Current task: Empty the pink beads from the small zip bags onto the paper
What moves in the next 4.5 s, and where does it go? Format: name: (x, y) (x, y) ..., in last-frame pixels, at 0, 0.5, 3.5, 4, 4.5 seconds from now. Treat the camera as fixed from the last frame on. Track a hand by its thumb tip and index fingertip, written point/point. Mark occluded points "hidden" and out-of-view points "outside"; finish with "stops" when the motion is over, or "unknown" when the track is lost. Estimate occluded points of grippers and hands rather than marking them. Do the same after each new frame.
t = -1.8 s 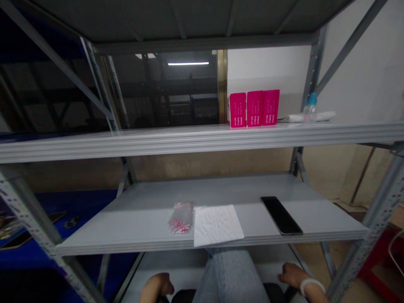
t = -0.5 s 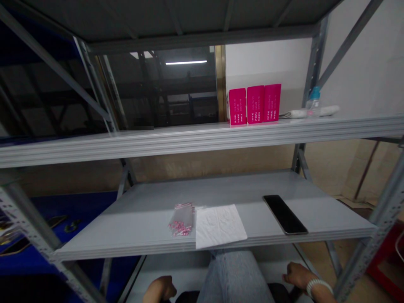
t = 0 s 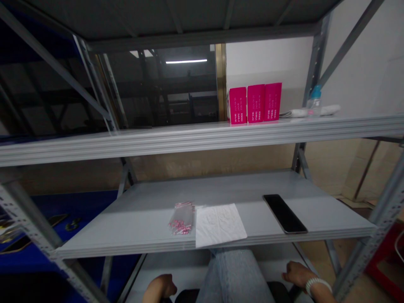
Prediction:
small clear zip bag: (182, 217) (182, 217) (225, 249) (225, 254) (222, 251)
right hand: (282, 275)/(285, 274) (282, 274)/(286, 275) (217, 238)/(224, 246) (219, 232)/(224, 246) (218, 231)/(227, 237)

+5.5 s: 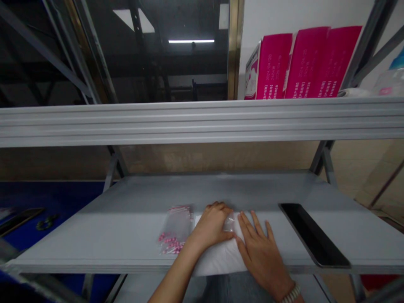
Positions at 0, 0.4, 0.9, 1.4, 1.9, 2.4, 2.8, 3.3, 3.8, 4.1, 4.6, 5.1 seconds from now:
small clear zip bag: (227, 222) (233, 222) (232, 221) (237, 249) (249, 258) (256, 259) (275, 252) (272, 239) (265, 235) stops
small clear zip bag: (176, 228) (176, 228) (176, 228) (176, 228) (176, 228) (176, 228) (176, 228) (176, 228) (176, 228) (175, 227) (202, 234) (211, 243)
left hand: (234, 235)/(235, 216) (235, 237)/(234, 219) (232, 234)/(232, 216) (240, 258)/(229, 231) (242, 246)/(244, 258) (246, 244)/(251, 252) (252, 228)/(258, 233) (252, 214)/(252, 215) (170, 236)/(174, 222) (168, 234)/(174, 236) (185, 249)/(196, 252) (192, 240)/(197, 241)
right hand: (239, 238)/(236, 217) (241, 238)/(237, 216) (239, 237)/(236, 217) (236, 242)/(238, 250) (248, 251)/(251, 262) (254, 245)/(255, 256) (274, 230)/(273, 236) (272, 218)/(266, 216) (196, 233)/(178, 227) (184, 236)/(171, 234) (224, 215)/(218, 223) (223, 244)/(227, 250)

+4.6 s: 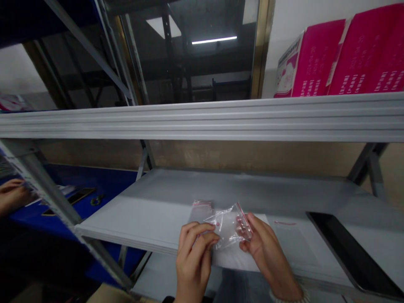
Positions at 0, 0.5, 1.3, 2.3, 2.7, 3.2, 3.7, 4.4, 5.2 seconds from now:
small clear zip bag: (226, 228) (235, 237) (246, 248) (249, 243) (247, 247) (249, 254) (247, 258) (240, 253) (244, 222)
left hand: (209, 239)/(220, 243) (216, 232)/(220, 234) (249, 237)/(247, 260) (242, 245)/(238, 257) (253, 239)/(244, 261) (246, 247)/(242, 264) (268, 299)/(252, 229) (255, 246)/(261, 242) (251, 232)/(251, 218)
right hand: (248, 213)/(240, 220) (248, 240)/(250, 247) (244, 252)/(248, 255) (253, 249)/(259, 257) (240, 252)/(248, 269) (251, 254)/(259, 265) (259, 262)/(267, 268) (252, 249)/(250, 259) (258, 238)/(262, 218)

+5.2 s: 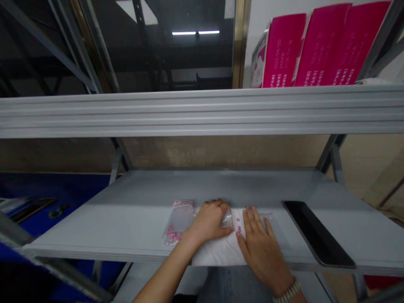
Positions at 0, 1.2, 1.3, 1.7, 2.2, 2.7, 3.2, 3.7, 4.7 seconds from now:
small clear zip bag: (225, 219) (235, 240) (236, 249) (242, 265) (253, 267) (262, 260) (275, 263) (279, 229) (268, 232)
left hand: (231, 228)/(232, 214) (236, 249)/(231, 221) (240, 262)/(228, 222) (236, 246)/(240, 255) (246, 247)/(249, 258) (249, 239)/(252, 247) (268, 241)/(272, 244) (260, 208)/(265, 209) (185, 232)/(191, 219)
right hand: (238, 233)/(243, 212) (238, 245)/(239, 223) (237, 245)/(235, 243) (245, 251)/(246, 262) (247, 252)/(251, 259) (262, 244)/(264, 253) (272, 246)/(270, 249) (278, 208)/(273, 212) (226, 227)/(210, 221)

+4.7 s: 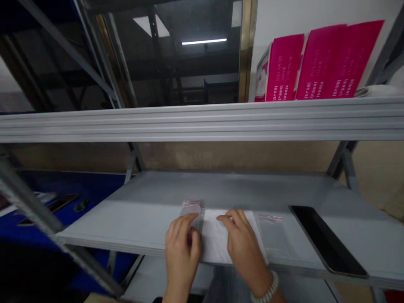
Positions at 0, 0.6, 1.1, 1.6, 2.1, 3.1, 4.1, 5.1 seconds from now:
small clear zip bag: (192, 213) (187, 226) (213, 240) (218, 244) (225, 257) (233, 258) (231, 247) (229, 260)
left hand: (193, 229)/(199, 217) (181, 228)/(184, 225) (201, 247)/(205, 259) (210, 240)/(214, 249) (232, 240)/(224, 259) (227, 257)/(226, 264) (248, 267)/(242, 221) (233, 240)/(246, 238)
right hand: (232, 227)/(216, 221) (209, 221)/(204, 222) (232, 235)/(235, 245) (230, 242)/(237, 251) (222, 256)/(229, 260) (237, 254)/(241, 263) (241, 244)/(251, 253) (237, 242)/(236, 254)

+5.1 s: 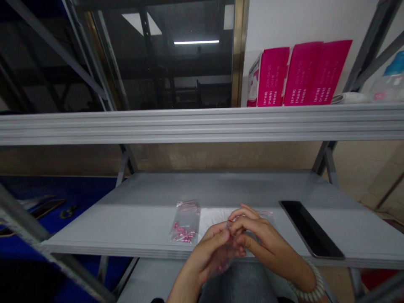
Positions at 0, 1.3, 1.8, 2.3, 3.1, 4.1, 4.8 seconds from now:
small clear zip bag: (227, 248) (226, 218) (228, 217) (227, 216) (244, 254) (256, 258) (261, 255)
left hand: (230, 233)/(242, 231) (228, 228)/(234, 212) (229, 228)/(233, 213) (229, 226)/(231, 212) (239, 230)/(239, 238) (253, 236)/(252, 238) (257, 235)/(257, 238)
right hand: (234, 236)/(233, 246) (242, 226)/(241, 230) (242, 226)/(241, 230) (243, 226)/(242, 231) (241, 236)/(249, 247) (249, 237)/(252, 242) (263, 240)/(266, 248)

